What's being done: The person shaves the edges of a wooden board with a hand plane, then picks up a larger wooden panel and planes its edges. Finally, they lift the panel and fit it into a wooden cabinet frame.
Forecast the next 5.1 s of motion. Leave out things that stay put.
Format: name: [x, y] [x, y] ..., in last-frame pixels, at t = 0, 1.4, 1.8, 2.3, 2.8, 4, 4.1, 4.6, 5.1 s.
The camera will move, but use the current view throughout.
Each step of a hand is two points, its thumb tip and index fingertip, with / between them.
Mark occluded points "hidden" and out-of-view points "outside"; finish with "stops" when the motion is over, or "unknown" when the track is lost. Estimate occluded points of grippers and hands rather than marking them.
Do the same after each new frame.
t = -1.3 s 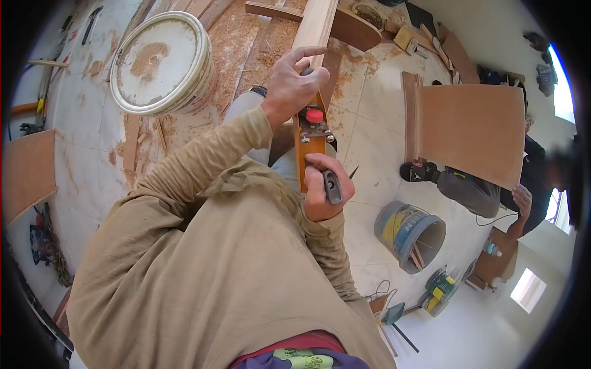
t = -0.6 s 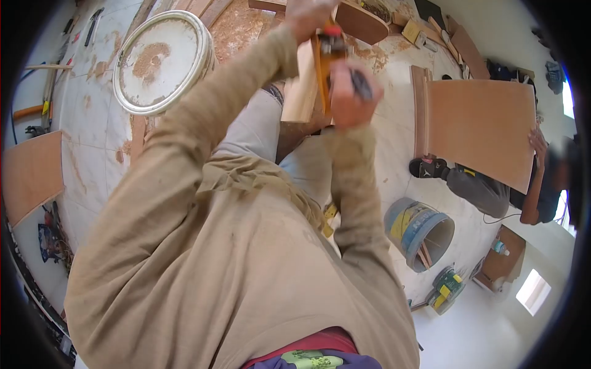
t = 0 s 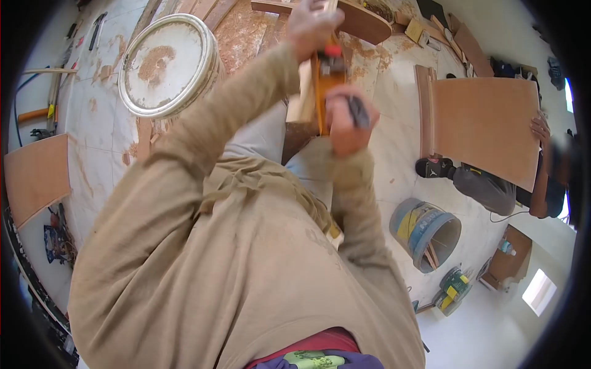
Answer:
orange hand plane: [330, 74] [340, 24] [333, 37] [326, 94] [318, 131] [328, 96] [320, 146] [336, 73] outside
left hand: [337, 14]/outside outside outside [333, 35]/[323, 19] [324, 60]/[316, 42] [334, 38]/[324, 22] [332, 74]/[319, 51] [343, 18]/[324, 1] outside
right hand: [336, 100]/[330, 97] [343, 30]/[337, 28] [339, 50]/[333, 50] [328, 131]/[326, 126] [318, 177]/[315, 173] [332, 136]/[328, 130] [327, 177]/[322, 173] [340, 105]/[338, 100] outside

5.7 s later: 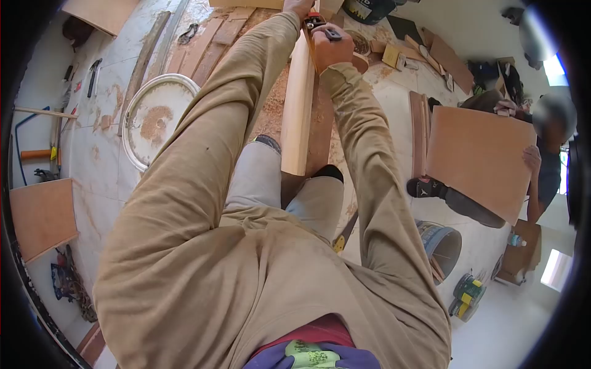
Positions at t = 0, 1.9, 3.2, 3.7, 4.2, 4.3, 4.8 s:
orange hand plane: [316, 30] hidden [311, 128] [316, 81] [313, 36] [316, 58] [323, 40]

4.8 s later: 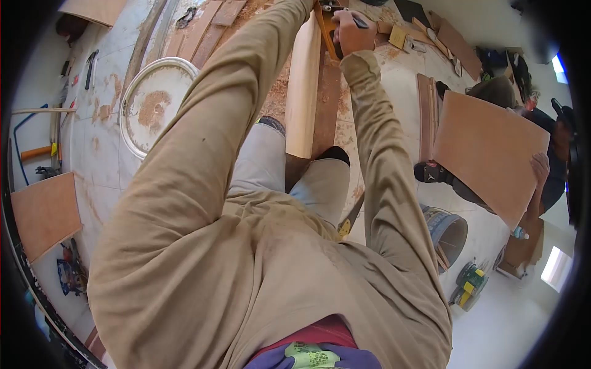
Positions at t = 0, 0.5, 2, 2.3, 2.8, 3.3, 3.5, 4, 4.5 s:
orange hand plane: [329, 17] [313, 160] [358, 215] [335, 228] [339, 223] hidden hidden hidden [340, 248]
plywood panel: [304, 72] [304, 72] [310, 100] [313, 88] [301, 96] [305, 96] [304, 97] [308, 99] [277, 99]
left hand: outside [315, 86]/[299, 65] [322, 142]/[309, 107] [325, 156]/[306, 114] [302, 178]/[292, 144] [349, 72]/[320, 32] [353, 71]/[322, 24] [364, 72]/[344, 15] [274, 131]/[270, 39]
right hand: [339, 22]/[334, 29] [313, 181]/[314, 184] [349, 225]/[349, 230] [314, 238]/[318, 237] [337, 230]/[340, 224] [276, 157]/[305, 126] [281, 154]/[304, 126] [282, 152]/[307, 123] [259, 165]/[251, 158]

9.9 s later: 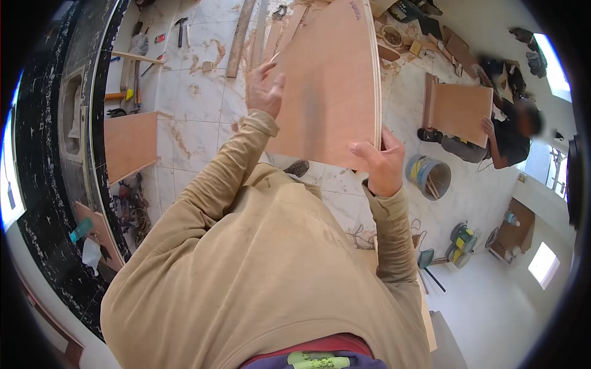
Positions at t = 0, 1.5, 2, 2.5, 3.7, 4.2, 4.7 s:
orange hand plane: hidden [378, 161] [365, 160] [372, 158] [350, 137] hidden hidden
plywood panel: [325, 88] [332, 94] [320, 88] [311, 89] [312, 95] hidden hidden
left hand: [280, 87]/[266, 78] [284, 217]/[282, 213] [329, 84]/[327, 73] stops
right hand: [360, 146]/[359, 127] [320, 248]/[315, 245] [353, 163]/[356, 160] [368, 156]/[370, 155] [361, 150]/[356, 154] unknown

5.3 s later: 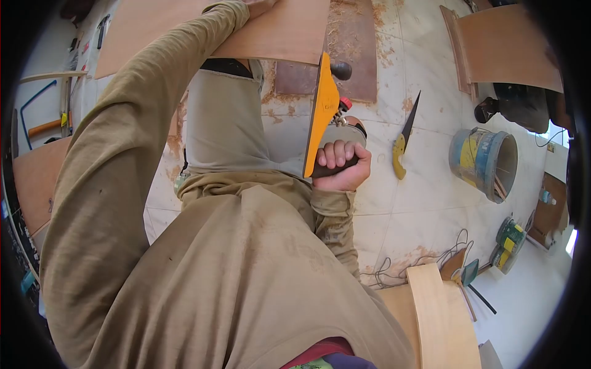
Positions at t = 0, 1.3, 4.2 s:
orange hand plane: [325, 113] [291, 63] [296, 56]
plywood panel: [235, 26] [179, 23] [201, 13]
left hand: outside [258, 39]/outside outside
right hand: [359, 135]/[352, 148] [327, 87]/[319, 99] [324, 51]/[320, 66]

